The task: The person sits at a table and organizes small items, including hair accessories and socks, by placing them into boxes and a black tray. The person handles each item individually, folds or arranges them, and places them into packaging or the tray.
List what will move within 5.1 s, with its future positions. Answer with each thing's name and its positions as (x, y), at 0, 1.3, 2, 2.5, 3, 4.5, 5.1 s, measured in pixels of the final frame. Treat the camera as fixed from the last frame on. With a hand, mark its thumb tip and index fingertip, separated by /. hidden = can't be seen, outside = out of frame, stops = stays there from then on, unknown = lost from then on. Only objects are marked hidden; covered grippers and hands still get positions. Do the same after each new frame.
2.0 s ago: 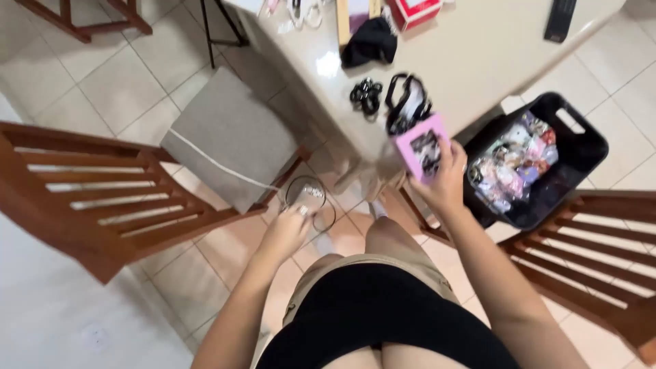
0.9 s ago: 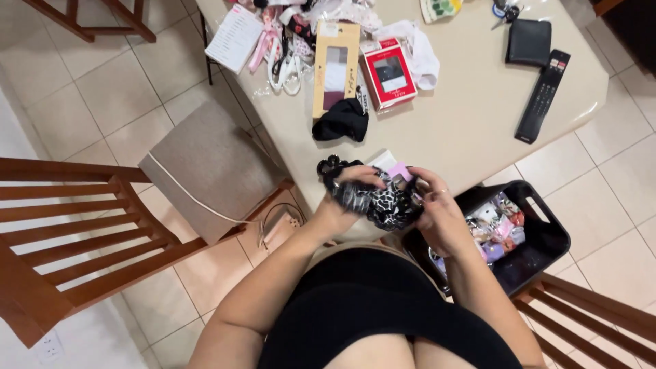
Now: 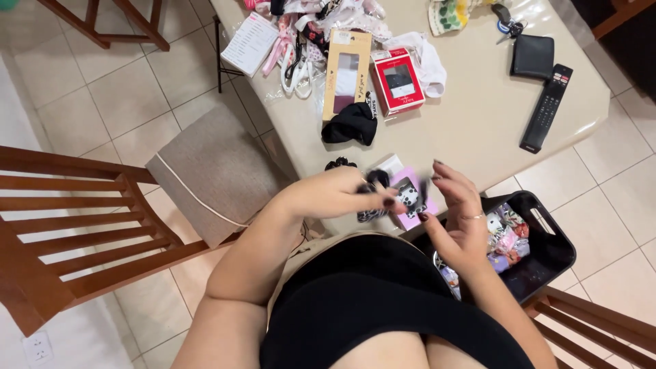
black animal-print underwear: (377, 195) (427, 182) (448, 195) (461, 232) (449, 230) (444, 226) (438, 184)
left hand: (394, 199)/(383, 215) (332, 157)/(376, 149) (383, 186)/(381, 173) (459, 232)/(485, 208) (440, 221)/(459, 210) (416, 229)/(414, 210) (438, 169)/(421, 138)
right hand: (420, 210)/(437, 179) (526, 205)/(538, 210) (542, 208)/(541, 185) (511, 222)/(521, 219) (514, 222)/(508, 209) (437, 256)/(451, 221) (453, 181)/(487, 152)

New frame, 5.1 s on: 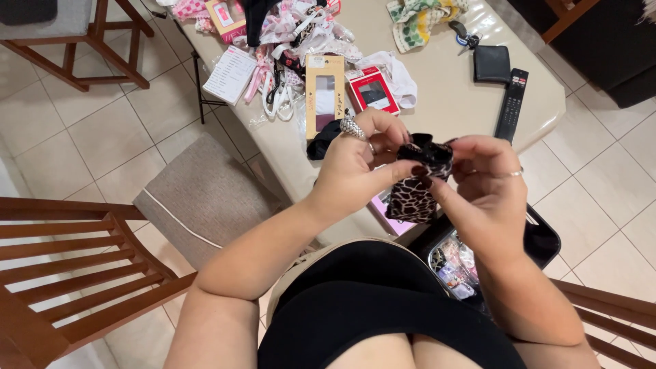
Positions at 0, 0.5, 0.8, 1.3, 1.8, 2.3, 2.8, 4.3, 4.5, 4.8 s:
pink window box: (392, 217) (392, 217) (392, 217) (392, 217) (392, 217) (392, 217) (395, 185) (390, 191) (385, 192) (382, 194)
black animal-print underwear: (418, 182) (418, 165) (418, 187) (398, 194) (409, 170) (381, 174) (389, 177) (376, 203) stops
left hand: (416, 168)/(397, 143) (423, 204)/(414, 135) (401, 187)/(410, 182) (385, 178)/(388, 151) (377, 194)/(370, 164) (379, 180)/(376, 160) (374, 175)/(375, 166) (381, 212)/(379, 214) (378, 213)/(373, 217) (375, 213)/(366, 215)
right hand: (431, 178)/(457, 149) (420, 160)/(441, 137) (425, 175)/(442, 153) (400, 200)/(413, 179) (418, 177)/(422, 157) (389, 178)/(393, 169) (400, 179)/(403, 171) (387, 213)/(387, 206) stops

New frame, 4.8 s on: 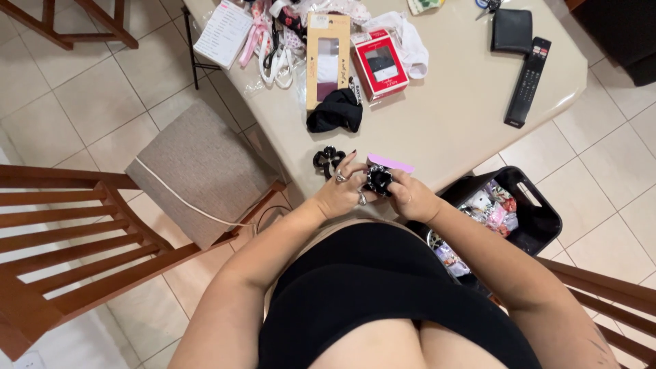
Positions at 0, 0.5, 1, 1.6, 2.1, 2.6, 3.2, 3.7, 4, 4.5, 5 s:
pink window box: (388, 172) (415, 172) (394, 187) (397, 181) (407, 183) (412, 201) (418, 201) (414, 199) (409, 193) (472, 112) (477, 107)
black animal-print underwear: (378, 179) (402, 188) (402, 187) (399, 179) (414, 171) (418, 187) (422, 191) (418, 187) (415, 179) (484, 106) (487, 100)
left hand: (377, 191)/(368, 193) (387, 188)/(384, 180) (386, 191)/(385, 179) (390, 182)/(401, 166) (410, 162)/(418, 151) (405, 174)/(408, 160) (404, 156)/(414, 146) (396, 159)/(407, 154) (393, 163)/(404, 147) (331, 166)/(339, 153) (320, 160)/(329, 155)
right hand: (390, 195)/(390, 188) (401, 210)/(415, 201) (413, 192)/(409, 182) (427, 184)/(431, 172) (449, 162)/(469, 135) (439, 165)/(441, 153) (447, 164)/(443, 157) (434, 184)/(434, 167) (435, 178)/(433, 164) (501, 109)/(506, 106) (372, 88)/(396, 55)

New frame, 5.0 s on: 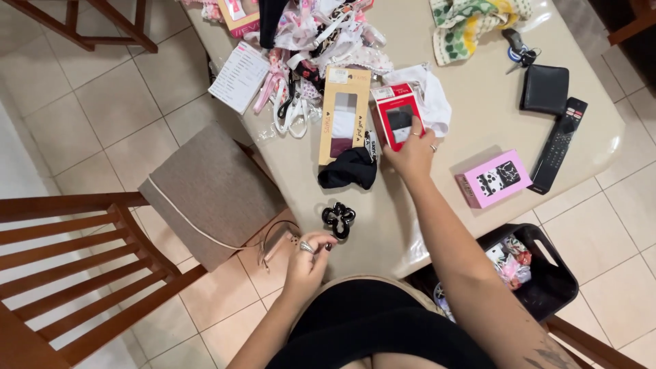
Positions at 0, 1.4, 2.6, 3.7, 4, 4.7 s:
red window box: (400, 119) (421, 293) stops
white underwear: (430, 99) (464, 219) (468, 331) (446, 318) (466, 349) (427, 310)
left hand: (325, 245)/(335, 240) (392, 235)/(398, 213) (357, 355)/(329, 326) (380, 311)/(392, 296) outside/(471, 359) (420, 309)/(390, 294)
right hand: (387, 150)/(416, 119) (492, 218)/(517, 206) outside outside outside (489, 354)/(478, 347)

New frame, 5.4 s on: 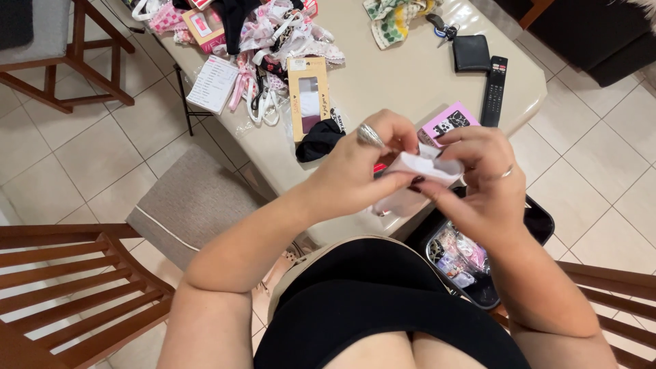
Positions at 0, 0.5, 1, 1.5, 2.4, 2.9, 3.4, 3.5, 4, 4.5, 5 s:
red window box: (381, 167) (381, 167) (381, 167) (381, 167) (381, 167) (387, 170) (390, 183) (391, 182) (391, 188) (395, 202) (402, 215)
white underwear: (418, 177) (434, 169) (406, 194) (399, 168) (377, 153) (401, 153) (448, 154) (450, 151) (381, 170) (390, 194) (397, 206)
left hand: (410, 174)/(411, 150) (417, 198)/(424, 159) (393, 180)/(411, 170) (375, 173)/(373, 140) (386, 157)/(378, 150) (368, 165)/(356, 157) (370, 176)/(360, 163) (374, 178)/(369, 172) (392, 206)/(392, 203) (387, 205)/(389, 211) (396, 213)/(406, 207)
right hand: (419, 179)/(444, 160) (454, 159)/(470, 147) (413, 190)/(429, 165) (411, 168)/(414, 159) (389, 159)/(387, 153) (408, 154)/(411, 151) (448, 160)/(457, 161) (453, 157)/(456, 153) (398, 179)/(390, 176) (411, 203)/(401, 202) (407, 211)/(402, 207)

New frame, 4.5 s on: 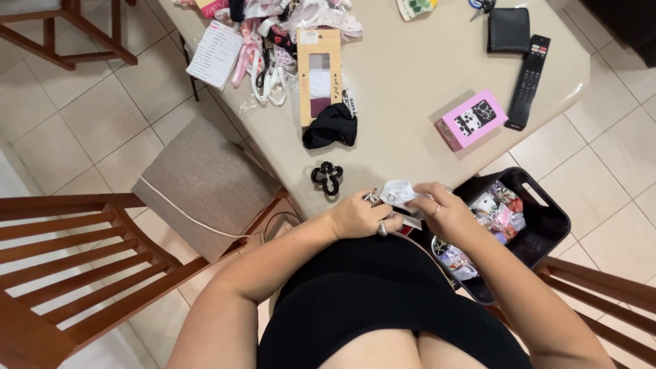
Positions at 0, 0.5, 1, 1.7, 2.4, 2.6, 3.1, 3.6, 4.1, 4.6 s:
red window box: (403, 215) (409, 220) (413, 213) (407, 211) (498, 104) stops
white underwear: (399, 194) (405, 206) hidden hidden (506, 95) stops
black underwear with lettered waistband: (330, 126) (330, 126) (330, 126) (330, 126) (339, 120) (343, 122) (389, 151) (419, 164) (415, 184) (424, 186)
left hand: (394, 213)/(396, 218) (404, 216)/(415, 211) (403, 223)/(413, 193) (400, 221)/(411, 187) (326, 133)/(325, 108) (323, 125)/(330, 107) (386, 144)/(394, 130) (421, 183)/(418, 155) (346, 159)/(363, 139) (319, 164)/(339, 158)
right hand: (421, 206)/(410, 204) (416, 214)/(411, 208) (430, 218)/(431, 203) (412, 228)/(412, 196) (526, 95)/(527, 97) (515, 96)/(525, 82) (406, 147)/(409, 122) (429, 170)/(424, 150) (525, 170)/(510, 148) (595, 180)/(607, 167)

